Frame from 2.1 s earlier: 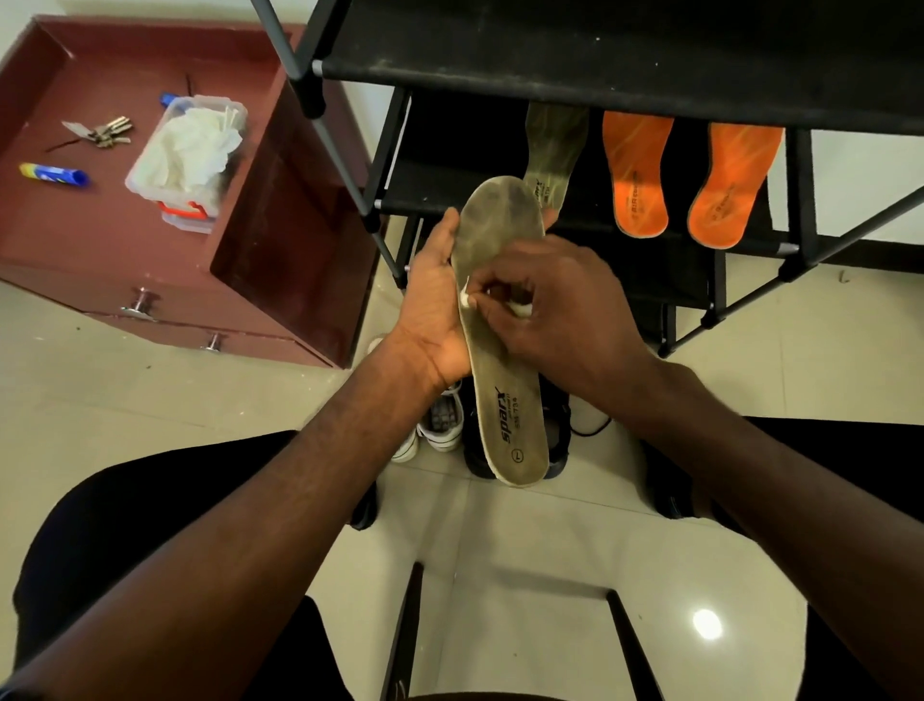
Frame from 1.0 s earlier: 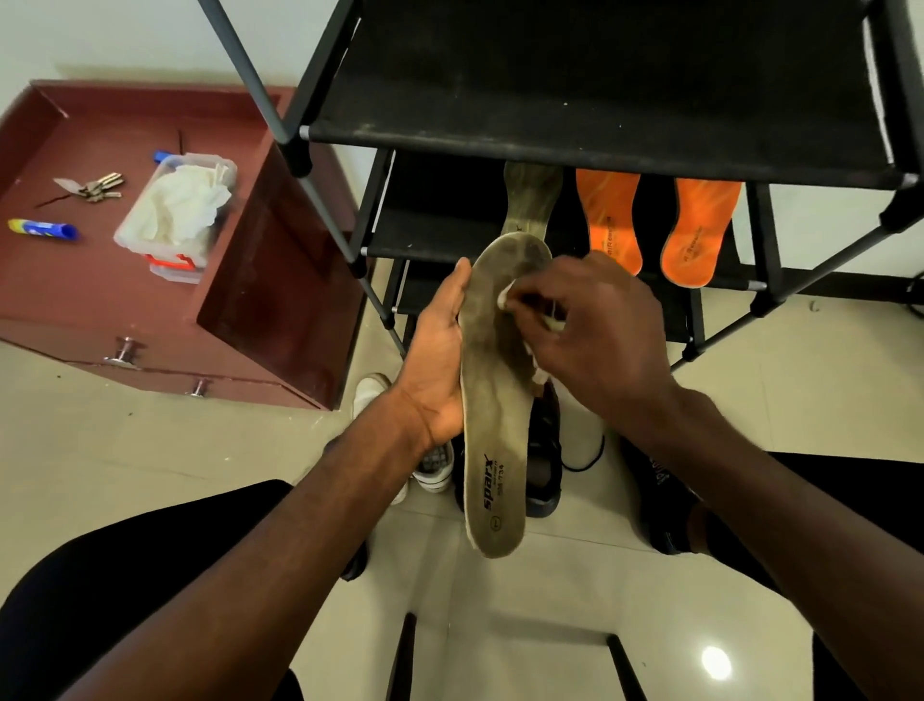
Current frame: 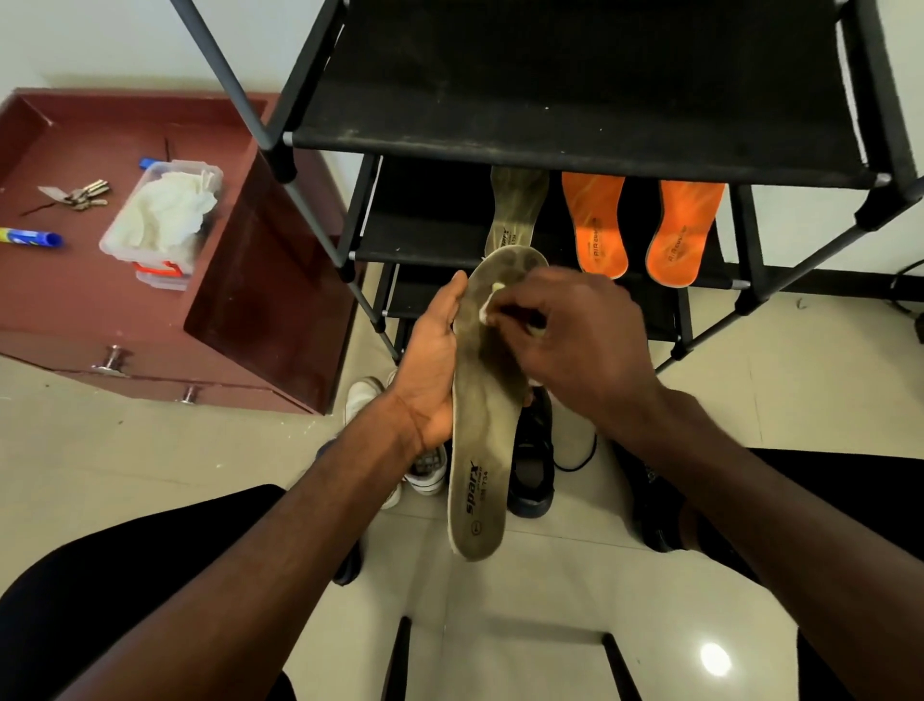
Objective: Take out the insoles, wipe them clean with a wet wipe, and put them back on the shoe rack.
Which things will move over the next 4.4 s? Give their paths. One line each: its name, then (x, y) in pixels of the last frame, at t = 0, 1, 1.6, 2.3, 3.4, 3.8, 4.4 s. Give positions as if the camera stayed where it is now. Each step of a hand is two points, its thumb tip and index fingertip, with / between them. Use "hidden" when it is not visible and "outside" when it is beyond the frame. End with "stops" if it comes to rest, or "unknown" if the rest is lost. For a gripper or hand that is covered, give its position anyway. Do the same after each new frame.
olive Sparx insole: (488, 400) (489, 398) (496, 401) (493, 400) (498, 415) (488, 399) (506, 407)
white wet wipe: (491, 306) (483, 311) (504, 295) (496, 295) (476, 312) (467, 319) (477, 293)
left hand: (471, 281)/(533, 296) (464, 281)/(526, 292) (470, 286)/(529, 294) (467, 282)/(527, 292) (473, 282)/(538, 303) (454, 270)/(520, 289) (464, 273)/(529, 291)
right hand: (495, 314)/(487, 297) (484, 315)/(477, 305) (508, 296)/(503, 286) (498, 298)/(495, 287) (479, 323)/(475, 310) (473, 340)/(472, 327) (486, 296)/(484, 284)

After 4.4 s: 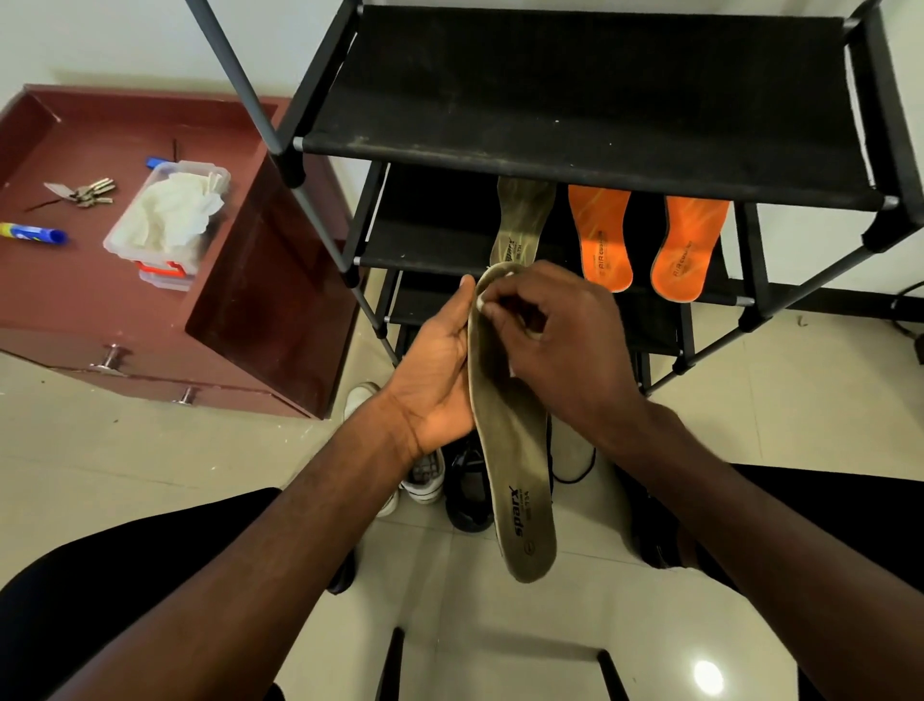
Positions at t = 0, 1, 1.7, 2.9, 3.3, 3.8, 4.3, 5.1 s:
olive Sparx insole: (510, 419) (490, 420) (456, 397) (496, 412) (489, 411) (491, 409) (508, 423) (490, 407)
white wet wipe: (484, 304) (509, 302) (473, 366) (490, 319) (493, 331) (480, 315) (503, 287) (483, 311)
left hand: (470, 283)/(535, 304) (440, 278)/(513, 302) (399, 270)/(473, 286) (439, 276)/(508, 298) (444, 271)/(514, 298) (442, 266)/(512, 294) (479, 288)/(533, 304) (454, 278)/(517, 292)
right hand: (492, 307)/(490, 295) (519, 321)/(509, 312) (481, 379)/(477, 369) (493, 326)/(491, 315) (500, 337)/(498, 326) (483, 326)/(483, 316) (499, 298)/(497, 286) (480, 333)/(473, 322)

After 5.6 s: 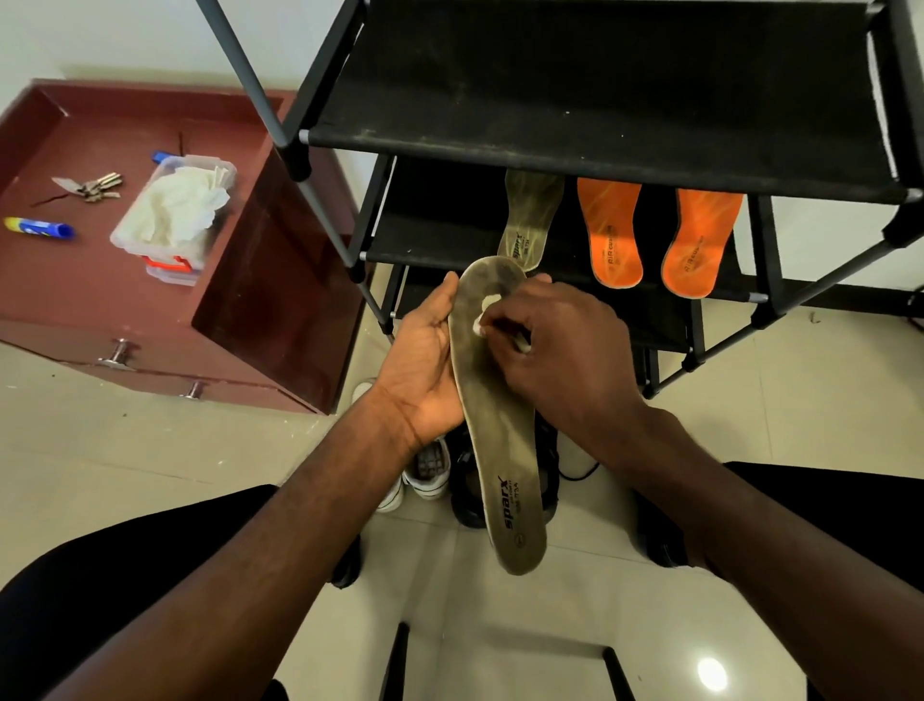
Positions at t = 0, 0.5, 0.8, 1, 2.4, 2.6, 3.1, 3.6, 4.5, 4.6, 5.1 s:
olive Sparx insole: (498, 413) (502, 426) (505, 424) (494, 419) (495, 422) (482, 416) (478, 418) (476, 411) (490, 431) (487, 429) (490, 423)
white wet wipe: (487, 315) (461, 332) (488, 293) (482, 317) (473, 311) (470, 332) (490, 338) (519, 311) (462, 333) (469, 335) (474, 329)
left hand: (461, 280)/(531, 291) (470, 287)/(534, 293) (477, 282)/(536, 290) (455, 277)/(521, 280) (455, 272)/(524, 282) (442, 268)/(515, 276) (434, 265)/(507, 288) (432, 267)/(495, 289) (445, 283)/(517, 302) (439, 283)/(513, 299) (459, 283)/(524, 295)
right hand: (481, 333)/(480, 326) (472, 343)/(463, 333) (486, 317)/(479, 298) (494, 340)/(481, 323) (474, 330)/(464, 316) (475, 351)/(468, 340) (495, 310)/(485, 305) (527, 283)/(522, 260) (477, 358)/(465, 342) (483, 357)/(472, 340) (491, 342)/(482, 323)

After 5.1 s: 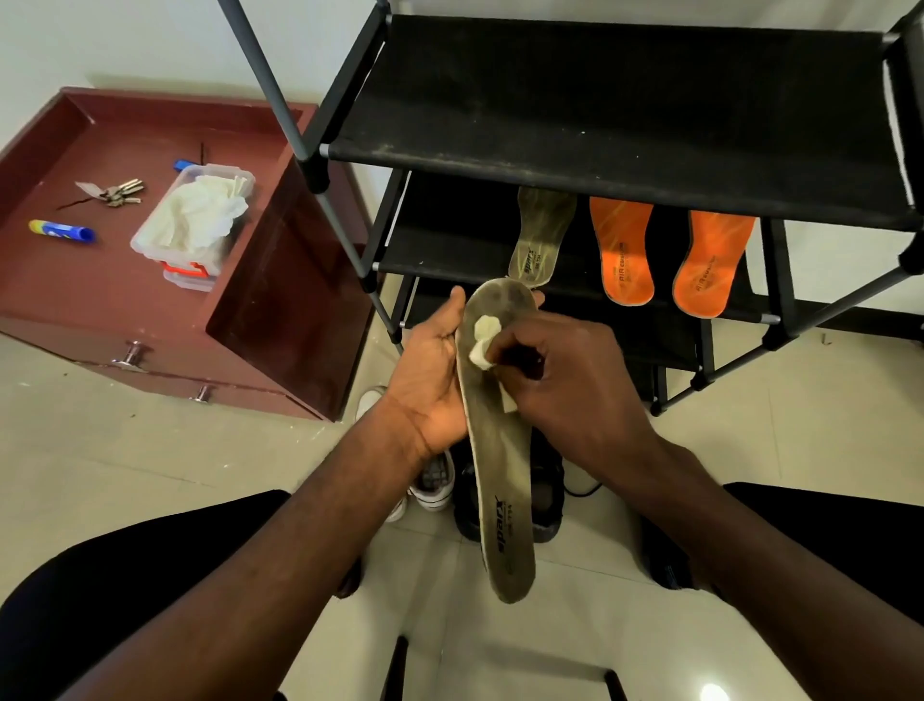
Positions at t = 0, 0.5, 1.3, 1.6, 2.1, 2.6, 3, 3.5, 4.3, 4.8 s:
olive Sparx insole: (498, 438) (517, 447) (513, 444) (500, 448) (508, 454) (507, 441) (509, 445) (499, 444) (509, 453) (500, 442)
white wet wipe: (485, 344) (514, 295) (511, 320) (463, 363) (519, 300) (483, 314) (490, 324) (464, 362) (515, 296) (473, 341)
left hand: (471, 297)/(536, 310) (495, 303)/(545, 314) (486, 303)/(537, 304) (474, 309)/(522, 309) (491, 304)/(533, 316) (471, 288)/(533, 307) (470, 288)/(539, 310) (473, 295)/(536, 312) (500, 301)/(556, 319) (476, 293)/(540, 304)
right hand: (502, 357)/(494, 338) (529, 321)/(521, 302) (520, 349)/(509, 325) (487, 381)/(471, 367) (540, 325)/(519, 311) (495, 350)/(481, 330) (487, 360)/(484, 338) (474, 388)/(465, 371) (526, 308)/(520, 293) (503, 358)/(492, 337)

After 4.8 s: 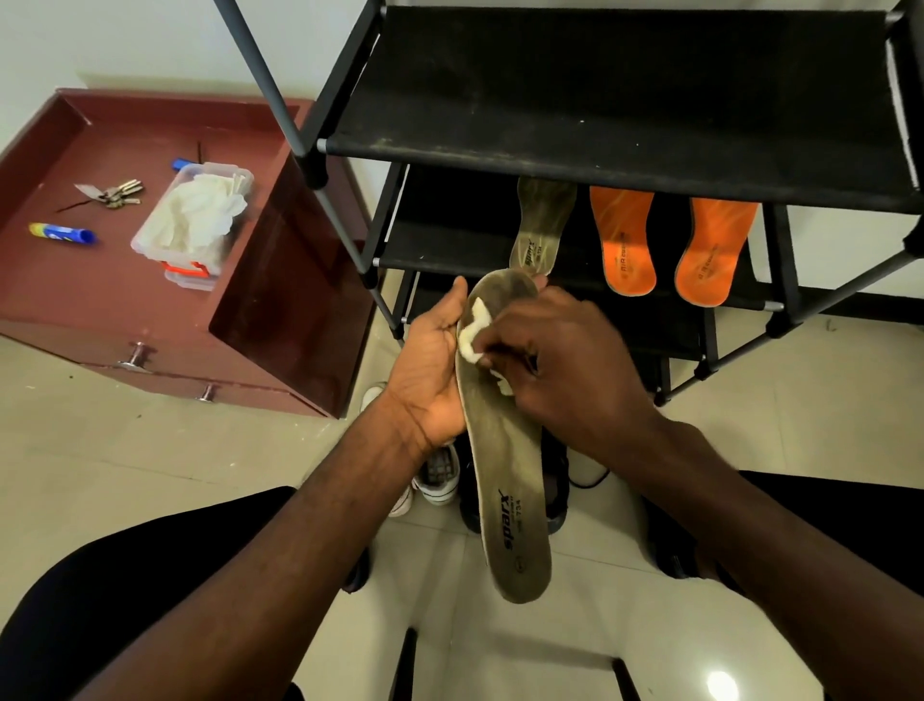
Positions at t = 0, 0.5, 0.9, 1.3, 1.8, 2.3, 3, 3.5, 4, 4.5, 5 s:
olive Sparx insole: (504, 434) (504, 424) (482, 414) (498, 429) (491, 419) (497, 378) (479, 350) (447, 335) (460, 337) (448, 327) (449, 332)
white wet wipe: (475, 334) (507, 319) (471, 406) (467, 341) (523, 327) (551, 300) (490, 322) (447, 392) (458, 352) (460, 356) (533, 368)
left hand: (477, 285)/(541, 295) (474, 279)/(543, 291) (444, 277)/(503, 284) (464, 279)/(528, 294) (477, 263)/(527, 292) (478, 270)/(532, 297) (434, 276)/(503, 298) (409, 272)/(490, 292) (429, 276)/(510, 292) (400, 276)/(485, 282) (414, 263)/(467, 283)
right hand: (506, 350)/(494, 329) (516, 337)/(509, 316) (464, 401)/(457, 383) (471, 353)/(465, 342) (523, 320)/(524, 305) (556, 293)/(562, 282) (501, 356)/(488, 335) (475, 417)/(457, 401) (479, 370)/(466, 349) (485, 377)/(468, 360) (528, 354)/(521, 340)

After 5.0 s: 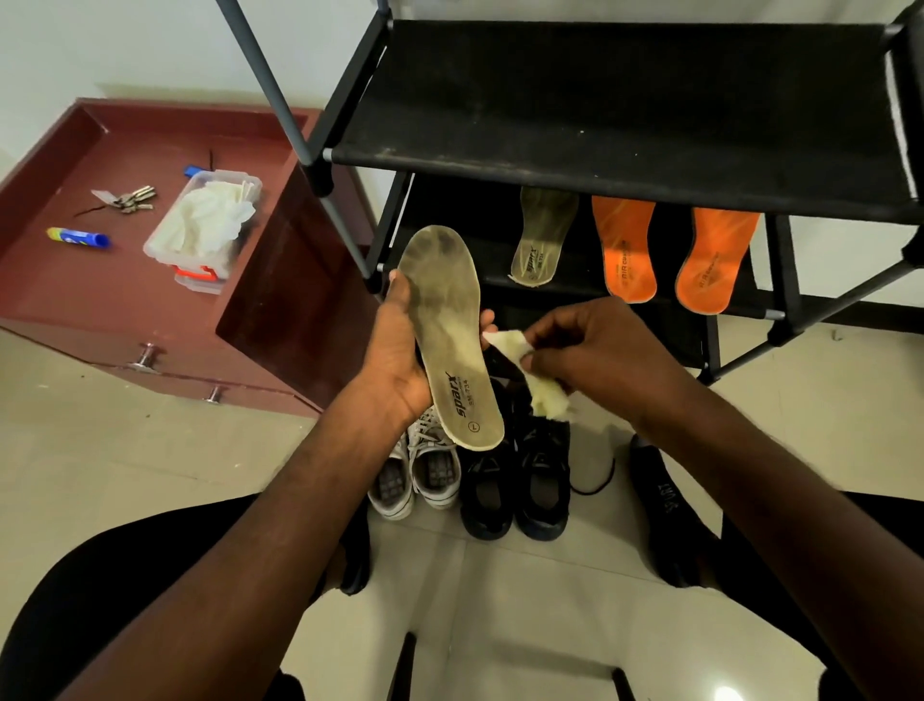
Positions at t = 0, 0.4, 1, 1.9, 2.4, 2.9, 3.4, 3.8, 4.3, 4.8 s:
olive Sparx insole: (450, 337) (473, 339) (454, 336) (455, 335) (492, 196) (520, 88) stops
olive Sparx insole: (544, 228) (544, 228) (544, 228) (544, 228) (544, 228) (544, 228) (544, 228) (548, 233) (501, 360) (482, 360)
white wet wipe: (531, 373) (542, 332) (554, 335) (574, 321) (606, 273) (609, 271) (641, 282) (630, 280) (565, 337) (511, 369)
left hand: (416, 269)/(468, 289) (468, 326)/(476, 309) (450, 324)/(455, 310) (440, 315)/(446, 311) (473, 174)/(482, 145) (493, 90)/(472, 42) (533, 241)/(523, 246) (537, 256)/(525, 243) (499, 416)/(518, 356) (449, 267)/(519, 312)
right hand: (527, 360)/(520, 346) (550, 314)/(542, 305) (570, 326)/(554, 316) (581, 301)/(568, 292) (619, 257)/(616, 245) (622, 256)/(618, 248) (657, 269)/(671, 265) (651, 267)/(653, 265) (571, 317)/(563, 275) (510, 349)/(494, 329)

